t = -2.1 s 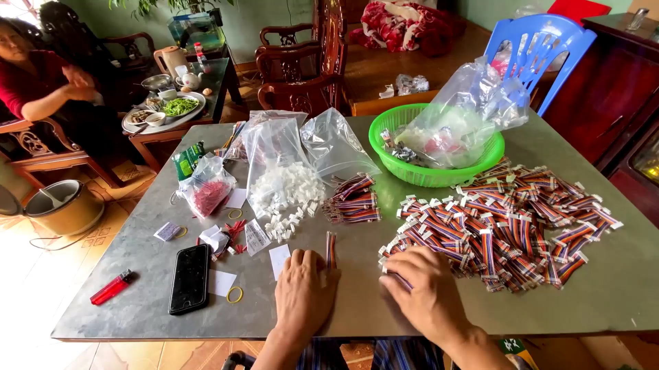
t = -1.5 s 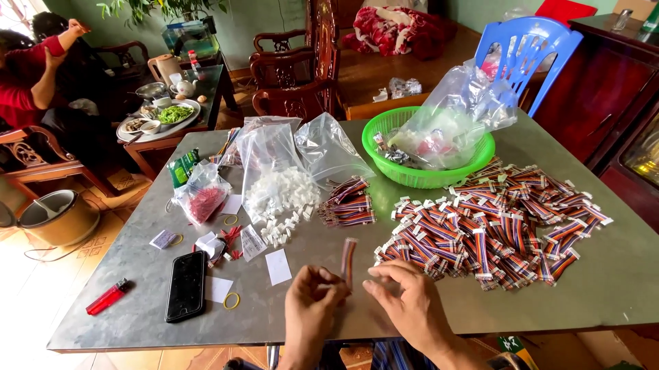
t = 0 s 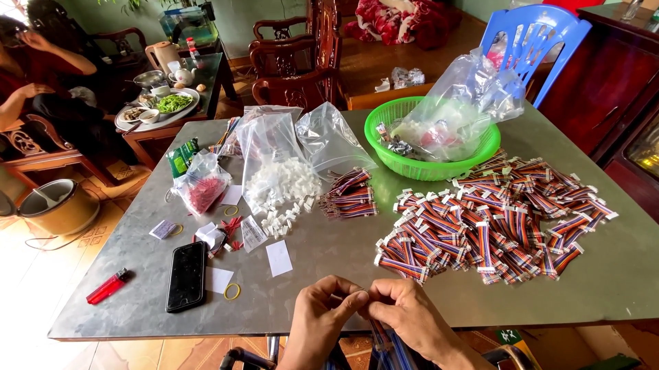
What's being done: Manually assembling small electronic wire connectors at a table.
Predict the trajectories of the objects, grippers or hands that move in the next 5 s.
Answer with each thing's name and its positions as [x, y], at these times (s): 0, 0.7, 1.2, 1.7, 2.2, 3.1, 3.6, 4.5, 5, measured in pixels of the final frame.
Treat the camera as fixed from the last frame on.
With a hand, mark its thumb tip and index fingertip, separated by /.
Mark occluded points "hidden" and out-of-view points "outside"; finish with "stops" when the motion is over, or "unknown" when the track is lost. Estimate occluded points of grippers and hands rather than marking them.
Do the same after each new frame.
striped ribbon cable: [360, 306] [364, 287] [367, 284] [370, 285] [371, 289] [374, 297] [371, 297] [368, 296] [363, 298]
small white connector housing: hidden hidden hidden [349, 278] [354, 282] [358, 292] [358, 294] [353, 293] hidden
left hand: [366, 294]/[364, 300] [295, 236]/[282, 226] [314, 250]/[314, 252] [344, 275]/[352, 269] [349, 278]/[357, 271] [355, 293]/[361, 283] [353, 294]/[359, 289] [348, 286]/[357, 292] [354, 291]/[358, 304]
right hand: [364, 306]/[378, 319] [358, 287]/[355, 294] [362, 283]/[358, 295] [368, 286]/[362, 293] [365, 287]/[365, 300] [370, 294]/[375, 311] [366, 295]/[366, 312] [361, 298]/[364, 310] [357, 296]/[357, 308]

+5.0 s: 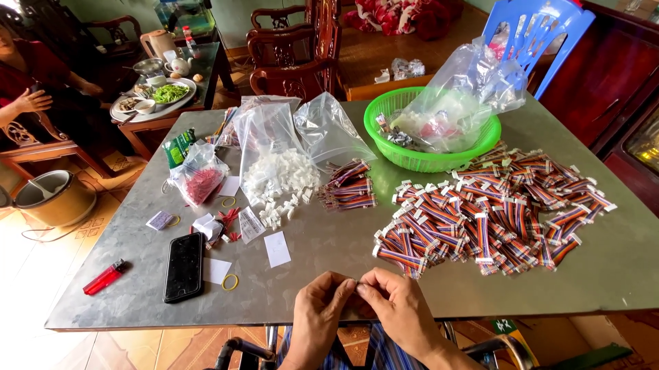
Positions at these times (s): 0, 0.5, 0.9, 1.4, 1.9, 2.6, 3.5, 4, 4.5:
striped ribbon cable: [362, 289] [358, 285] [360, 280] [403, 261] stops
striped ribbon cable: hidden hidden hidden hidden hidden [323, 221] [307, 234] [359, 262] [367, 287]
left hand: [354, 282]/[357, 295] [348, 276]/[351, 291] [347, 275]/[347, 290] [388, 218]/[381, 198] [353, 244]/[328, 237] [320, 243]/[307, 228] [287, 238]/[299, 227] [355, 285]/[339, 251] [365, 312]/[348, 268]
right hand: [356, 287]/[356, 299] [353, 288]/[356, 302] [349, 285]/[352, 299] [388, 261]/[395, 267] [386, 266]/[397, 266] [388, 272]/[395, 269] [336, 294]/[341, 255] [349, 281]/[346, 285] [358, 282]/[362, 293]

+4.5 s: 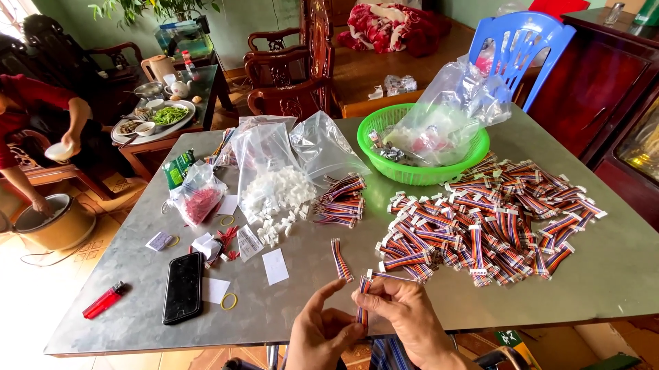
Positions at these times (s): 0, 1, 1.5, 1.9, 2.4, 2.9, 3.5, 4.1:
striped ribbon cable: [364, 301] [353, 301] [364, 292] [372, 288] [368, 297] [368, 299] [369, 305] [371, 308]
small white connector housing: hidden hidden hidden hidden [351, 291] [352, 292] [353, 301] [358, 306]
left hand: [362, 327]/[345, 282] [349, 289]/[343, 304] [300, 236]/[283, 227] [316, 250]/[317, 240] [345, 288]/[352, 282] [347, 289]/[354, 284] [349, 298]/[356, 293] [353, 304]/[358, 294]
right hand: [354, 296]/[359, 308] [351, 301]/[353, 311] [361, 291]/[369, 305] [365, 286]/[372, 300] [361, 296]/[361, 308] [362, 297]/[365, 309] [362, 305]/[370, 321] [361, 307]/[365, 318]

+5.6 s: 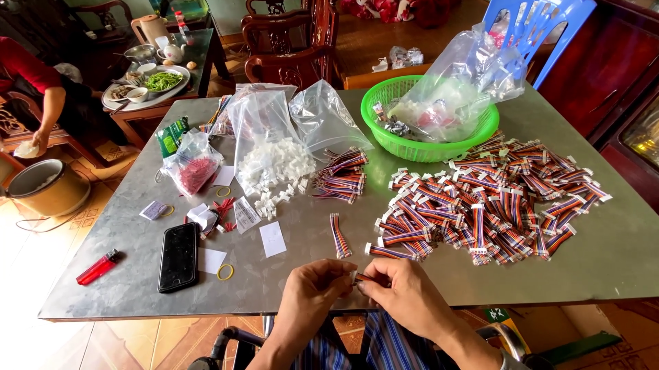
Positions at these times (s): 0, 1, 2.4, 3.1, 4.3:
striped ribbon cable: [369, 280] [360, 279] [396, 244] stops
striped ribbon cable: [339, 235] [339, 235] [336, 234] [362, 250] [353, 268]
small white connector housing: [354, 276] hidden [376, 239] [369, 241] [369, 241]
left hand: [352, 278]/[358, 270] [350, 273]/[355, 284] [327, 245]/[319, 237] [358, 269]/[342, 257] [349, 259]/[347, 265]
right hand: [360, 284]/[369, 298] [353, 278]/[351, 290] [383, 249]/[392, 248] [352, 271]/[351, 273] [353, 271]/[347, 276]

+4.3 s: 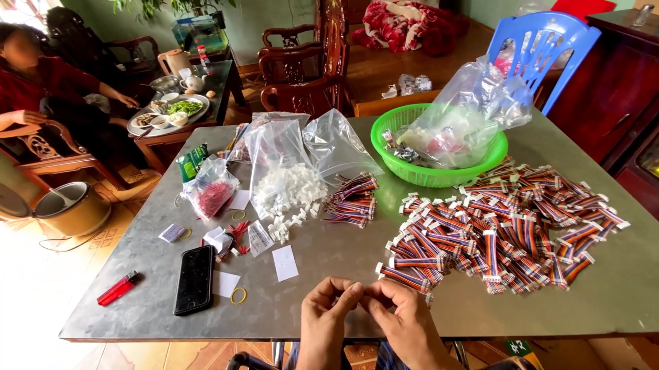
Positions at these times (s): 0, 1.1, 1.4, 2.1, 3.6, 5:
striped ribbon cable: [364, 295] [367, 290] [369, 291] [378, 295] [380, 304] [372, 302]
small white connector housing: hidden hidden hidden [359, 288] [366, 302] [362, 299]
left hand: [360, 286]/[358, 292] [299, 236]/[298, 220] [311, 247]/[312, 250] [355, 285]/[363, 278] [361, 303]/[367, 296] [359, 293]/[364, 306]
right hand: [364, 298]/[357, 304] [364, 292]/[362, 302] [363, 292]/[365, 305] [371, 295]/[370, 307] [373, 300]/[373, 315] [365, 301]/[362, 312]

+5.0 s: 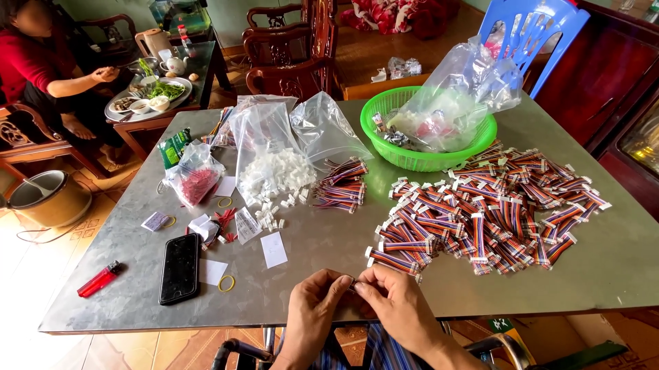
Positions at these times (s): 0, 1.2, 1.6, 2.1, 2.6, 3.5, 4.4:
striped ribbon cable: [362, 286] [386, 261] [393, 256] [390, 268] [399, 255] stops
striped ribbon cable: hidden hidden hidden [318, 222] [361, 266] [361, 294] [352, 275]
small white connector housing: [352, 283] [370, 259] [378, 252] [370, 267] [373, 253] stops
left hand: [349, 277]/[354, 289] [373, 214]/[359, 174] [340, 225]/[345, 214] [320, 235]/[304, 214] [359, 286]/[343, 266] [351, 288]/[348, 273] [343, 264]/[338, 259]
right hand: [356, 285]/[352, 296] [375, 268]/[380, 262] [383, 258]/[390, 255] [375, 252]/[386, 253] [351, 281]/[348, 282] [354, 286]/[356, 291] [351, 279]/[354, 291]

